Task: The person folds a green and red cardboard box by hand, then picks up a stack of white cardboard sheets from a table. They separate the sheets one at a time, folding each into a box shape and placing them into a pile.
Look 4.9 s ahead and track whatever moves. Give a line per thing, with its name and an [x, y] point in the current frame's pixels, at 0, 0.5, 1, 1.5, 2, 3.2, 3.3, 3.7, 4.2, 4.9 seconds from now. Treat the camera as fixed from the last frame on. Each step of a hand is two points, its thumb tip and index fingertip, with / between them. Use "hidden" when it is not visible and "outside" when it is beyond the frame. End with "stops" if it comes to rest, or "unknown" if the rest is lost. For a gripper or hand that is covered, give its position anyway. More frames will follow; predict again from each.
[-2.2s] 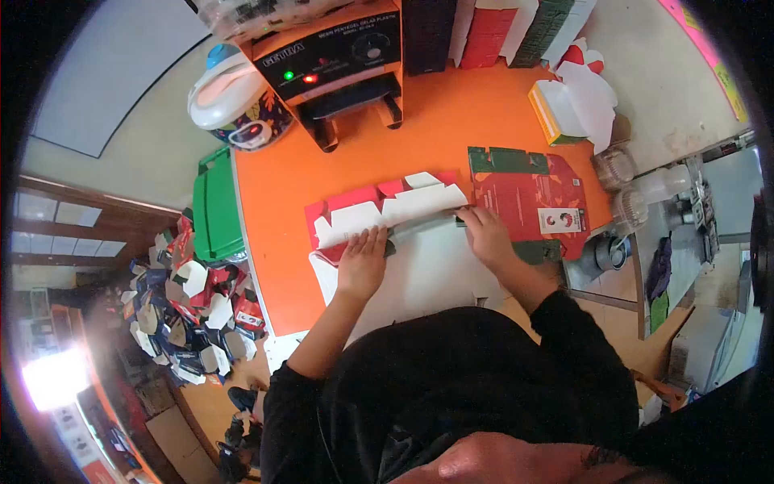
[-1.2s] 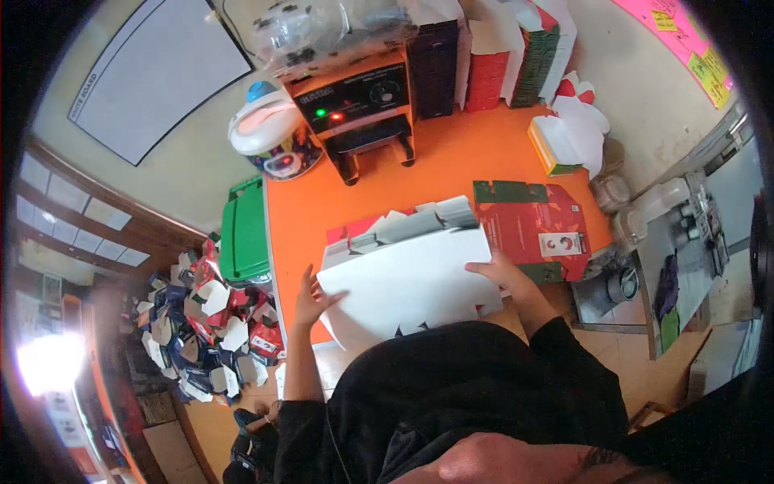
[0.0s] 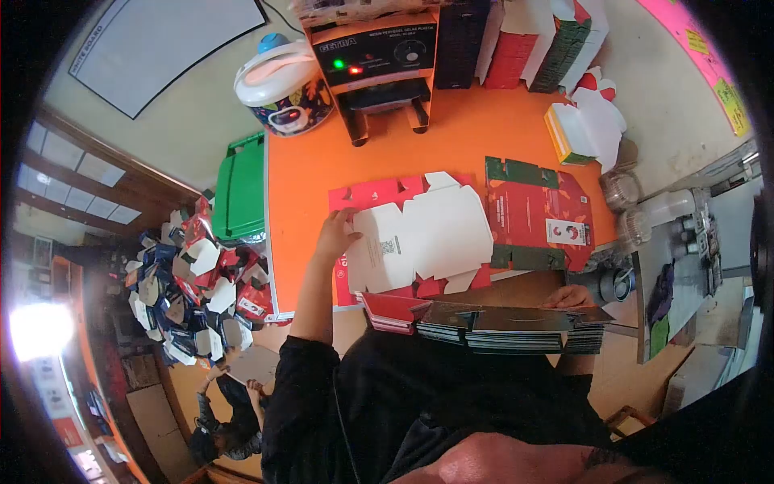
stack of flat white-backed cardboard box blanks: [484, 324] [455, 258] [436, 165] [360, 169] [381, 131] [425, 180] [413, 174] [411, 143] [442, 253] [428, 250]
left hand: [360, 238]/[357, 214] [327, 273]/[368, 236] [416, 286]/[415, 224] [233, 260]/[212, 214] [306, 225]/[295, 156] [338, 195]/[328, 165] [310, 204]/[304, 175] [337, 253]/[326, 213] [377, 327]/[326, 222] [388, 245]/[379, 232]
right hand: [567, 312]/[557, 305] [557, 257]/[559, 224] [451, 131]/[464, 114] [509, 155]/[476, 114] [479, 204]/[436, 136] unknown

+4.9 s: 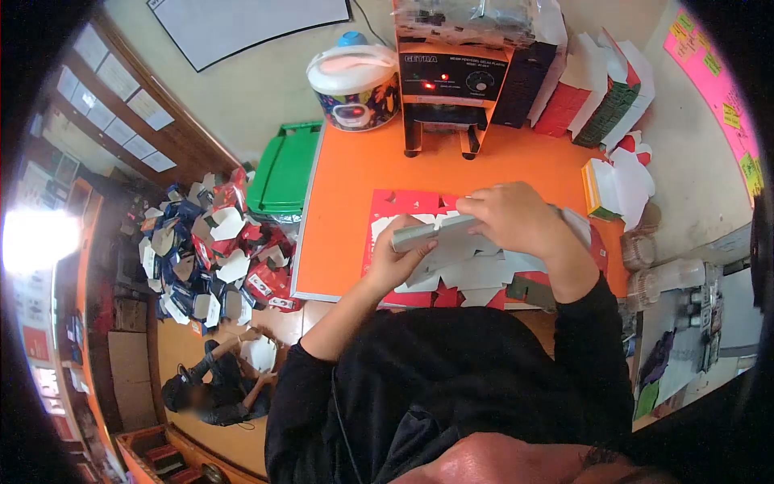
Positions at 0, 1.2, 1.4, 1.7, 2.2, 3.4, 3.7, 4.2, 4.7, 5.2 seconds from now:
stack of flat white-backed cardboard box blanks: [466, 254] [448, 264] [441, 255] [445, 259] [456, 254] [455, 255] [459, 239] [455, 231] [467, 237] [462, 239]
left hand: [431, 243]/[425, 229] [404, 257]/[391, 222] [388, 228]/[393, 218] [385, 232]/[394, 226] [389, 231]/[398, 225] [396, 261]/[397, 246] [407, 244]/[397, 216] [417, 233]/[406, 201] [438, 249]/[419, 205] [404, 231]/[404, 217]
right hand: [476, 232]/[468, 209] [414, 259]/[418, 219] [443, 229]/[431, 191] [453, 237]/[453, 206] [480, 230]/[476, 183] [511, 268]/[519, 257] [512, 269]/[519, 238] [488, 264]/[498, 215] [495, 237]/[507, 205] [421, 254]/[434, 213]

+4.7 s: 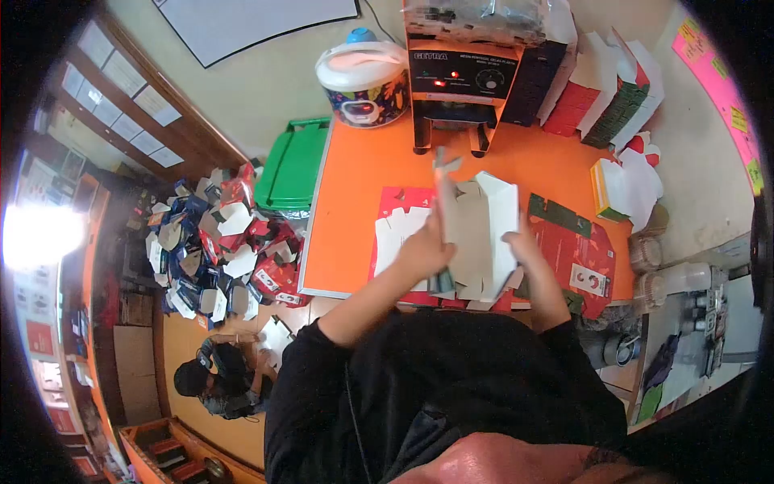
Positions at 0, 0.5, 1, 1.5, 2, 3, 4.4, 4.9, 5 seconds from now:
stack of flat white-backed cardboard box blanks: [475, 236] [471, 238] [461, 239] [447, 244] stops
red and green cardboard box: hidden hidden [458, 240] [454, 233] [277, 329] [220, 418] [192, 422] [207, 425] [209, 423]
left hand: [446, 248]/[429, 202] [413, 229]/[413, 214] [408, 259]/[382, 231] [416, 270]/[388, 231] [272, 362]/[254, 334] [219, 406]/[220, 392] [178, 396]/[162, 372] [200, 395]/[180, 380] [207, 395]/[189, 381]
right hand: [503, 236]/[516, 203] [430, 252]/[443, 211] [479, 239]/[464, 211] [463, 246]/[456, 220] [355, 335]/[341, 328] [244, 442]/[217, 425] [198, 448]/[180, 413] [200, 422]/[189, 400] [200, 419]/[186, 396]

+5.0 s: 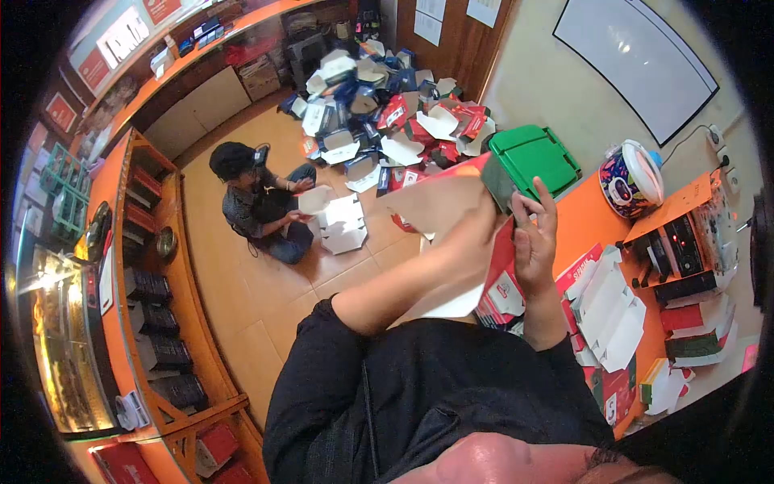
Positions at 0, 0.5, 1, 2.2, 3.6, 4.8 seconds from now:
red and green cardboard box: [466, 236] [445, 221] [476, 263] [458, 288] [428, 221] hidden
left hand: [503, 218]/[500, 189] [427, 195]/[432, 171] [468, 287]/[471, 263] [460, 274]/[467, 277] [431, 293]/[433, 263] [461, 263]/[467, 242]
right hand: [520, 231]/[511, 198] [480, 293]/[494, 256] [463, 270]/[459, 263] [474, 289]/[474, 270] [452, 185]/[455, 173] [581, 293]/[593, 297]

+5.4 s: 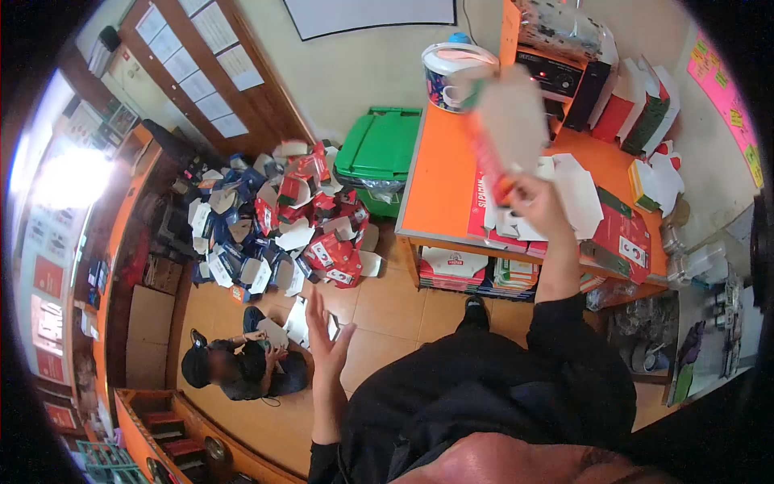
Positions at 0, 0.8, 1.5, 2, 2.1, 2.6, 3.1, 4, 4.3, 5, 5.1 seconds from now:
red and green cardboard box: [505, 131] [390, 342] [340, 296] [325, 325] [316, 324] [310, 295] [360, 333] [360, 343] [364, 347] stops
left hand: [349, 323]/[314, 293] [371, 341]/[381, 339] [303, 329]/[300, 308] [289, 316]/[282, 300] [296, 316]/[286, 297] [256, 336]/[261, 302] [350, 345]/[343, 340] [354, 336]/[362, 339] [358, 342]/[368, 346] [361, 344]/[372, 340] [363, 345]/[375, 339]
right hand: [516, 198]/[506, 184] [389, 328]/[384, 318] [367, 355]/[336, 342] [341, 331]/[316, 317] [332, 327]/[307, 312] [366, 328]/[344, 306] [360, 333]/[365, 324] [373, 343]/[368, 332] [368, 330]/[367, 318] [362, 342]/[360, 325] [365, 350]/[359, 336]

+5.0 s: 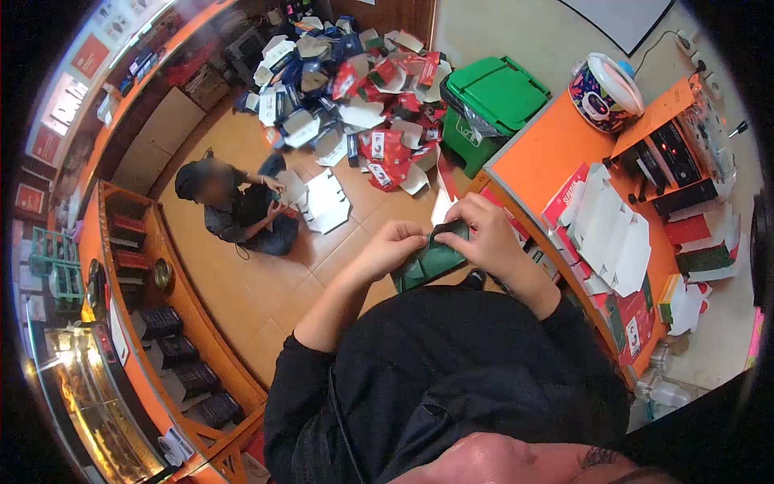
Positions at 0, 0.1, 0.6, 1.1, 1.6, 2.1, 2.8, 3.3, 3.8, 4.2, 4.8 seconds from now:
red and green cardboard box: [432, 252] [427, 251] [393, 209] [379, 223] [404, 129] hidden hidden hidden hidden hidden hidden
red and green cardboard box: hidden hidden hidden hidden hidden [610, 226] [613, 225] [648, 219] [538, 211] [479, 248] [464, 219]
left hand: [425, 242]/[435, 246] [427, 245]/[440, 247] [390, 200]/[397, 192] [412, 214]/[411, 202] [364, 272]/[368, 251] [340, 268]/[341, 246] [411, 224]/[417, 205] [420, 212]/[422, 189] [463, 220]/[459, 208] [435, 239]/[441, 246] [411, 215]/[422, 212]
right hand: [441, 241]/[452, 223] [438, 251]/[441, 233] [423, 246]/[427, 195] [413, 221]/[404, 188] [422, 108]/[435, 104] [478, 162]/[498, 130] [585, 222]/[590, 225] [629, 223]/[633, 223] [531, 233]/[531, 220] [480, 236]/[480, 224] [438, 262]/[429, 229]

